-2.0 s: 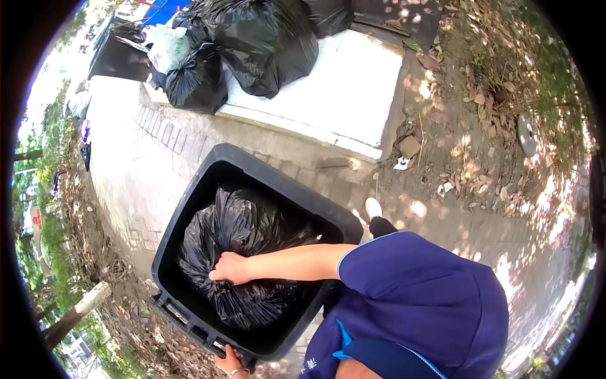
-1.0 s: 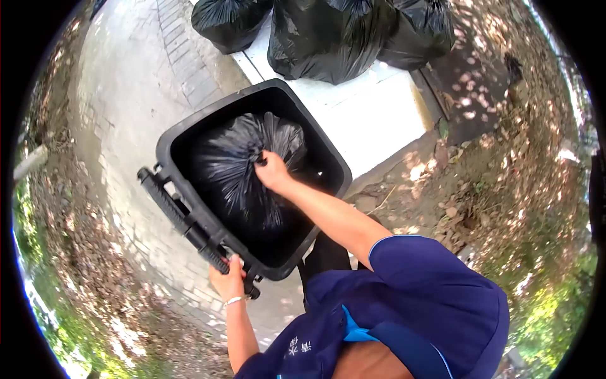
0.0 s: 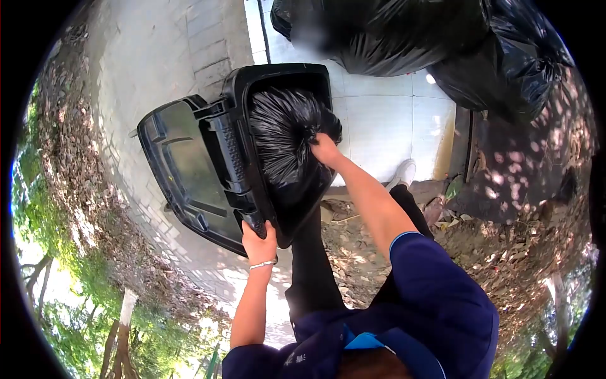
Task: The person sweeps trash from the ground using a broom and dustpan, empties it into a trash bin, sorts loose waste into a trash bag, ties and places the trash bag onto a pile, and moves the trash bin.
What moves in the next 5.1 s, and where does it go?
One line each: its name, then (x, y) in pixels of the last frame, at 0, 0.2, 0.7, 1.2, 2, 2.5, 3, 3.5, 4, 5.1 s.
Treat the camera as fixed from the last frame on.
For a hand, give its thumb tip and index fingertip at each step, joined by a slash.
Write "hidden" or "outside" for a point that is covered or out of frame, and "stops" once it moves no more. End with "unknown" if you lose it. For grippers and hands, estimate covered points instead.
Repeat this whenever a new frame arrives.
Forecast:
full black trash bag: (292, 135) (293, 136) (291, 135) (301, 140) (356, 145) (495, 193) (517, 143) (526, 165) (520, 168) (489, 151)
left hand: (268, 222)/(258, 223) (282, 231)/(253, 223) (322, 168)/(305, 146) (323, 183)/(321, 183) (401, 216)/(400, 214) (499, 297)/(499, 290) (484, 227)/(488, 220) (455, 164)/(458, 166) (366, 188)/(387, 189) (538, 178)/(533, 184)
right hand: (310, 143)/(308, 141) (311, 144)/(309, 140) (312, 146)/(312, 144) (336, 131)/(337, 145) (424, 153)/(418, 168) (547, 223)/(537, 237) (543, 158)/(533, 161) (585, 173)/(589, 168) (579, 138)/(582, 122) (498, 210)/(512, 173)

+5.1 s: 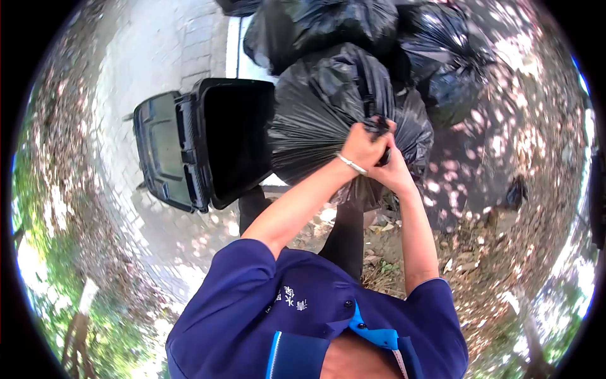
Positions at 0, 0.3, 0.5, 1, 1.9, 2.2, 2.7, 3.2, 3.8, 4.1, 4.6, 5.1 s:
full black trash bag: (341, 118) (318, 123) (309, 128) (327, 122) (380, 127) (384, 129) (365, 121) (364, 122) (362, 124) (364, 125) (359, 117) (354, 117)
left hand: (391, 132)/(389, 139) (404, 167)/(410, 141) (398, 170)/(394, 132) (388, 168)/(379, 113) (373, 151)/(381, 143) (369, 134)/(373, 142) (370, 145)/(373, 142) (357, 146)/(360, 138) (375, 119)/(380, 131) (371, 139)/(377, 138) (371, 142)/(385, 136) (365, 125)/(365, 117)
right hand: (365, 165)/(377, 138) (367, 149)/(369, 136) (387, 141)/(383, 136) (403, 136)/(400, 138) (377, 160)/(384, 147) (384, 163)/(387, 163) (370, 162)/(374, 155) (366, 154)/(366, 143) (394, 137)/(401, 135) (363, 170)/(373, 171) (371, 113)/(370, 112) (379, 131)/(376, 129)

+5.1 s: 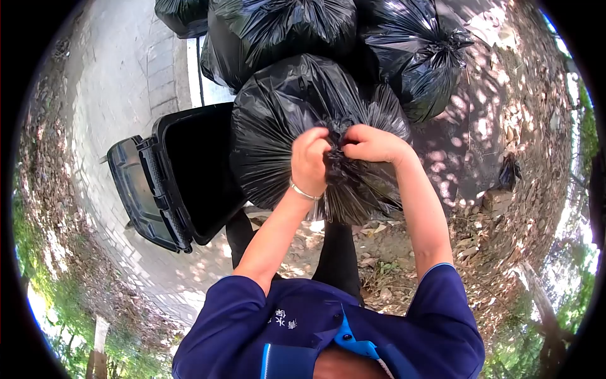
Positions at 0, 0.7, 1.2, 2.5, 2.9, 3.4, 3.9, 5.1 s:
black wheeled trash bin: (176, 178) (176, 178) (176, 178) (176, 178) (176, 178) (176, 178) (168, 185) (121, 215)
left hand: (329, 148)/(326, 141) (352, 165)/(342, 168) (348, 171)/(336, 174) (345, 147)/(358, 141) (345, 136)/(356, 130) (316, 181)/(308, 158) (182, 221)/(161, 206) (104, 270)/(98, 281)
right hand: (346, 151)/(344, 147) (386, 128)/(398, 136) (377, 100)/(382, 103) (355, 123)/(349, 121) (357, 126)/(352, 122) (372, 129)/(368, 113) (340, 161)/(334, 131) (88, 163)/(90, 146)

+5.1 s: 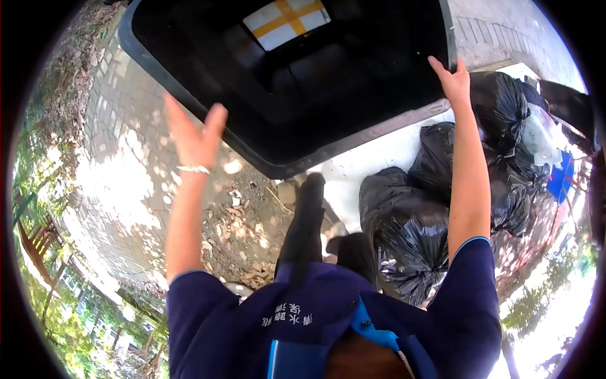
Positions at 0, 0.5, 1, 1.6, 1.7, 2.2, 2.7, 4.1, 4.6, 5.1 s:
black wheeled trash bin: (294, 66) outside outside outside outside hidden hidden hidden hidden hidden
left hand: (221, 101)/(169, 84) (172, 79)/(141, 82) (161, 9)/(151, 20) outside unknown
right hand: (432, 61)/(443, 60) (377, 39)/(409, 33) outside outside outside outside unknown

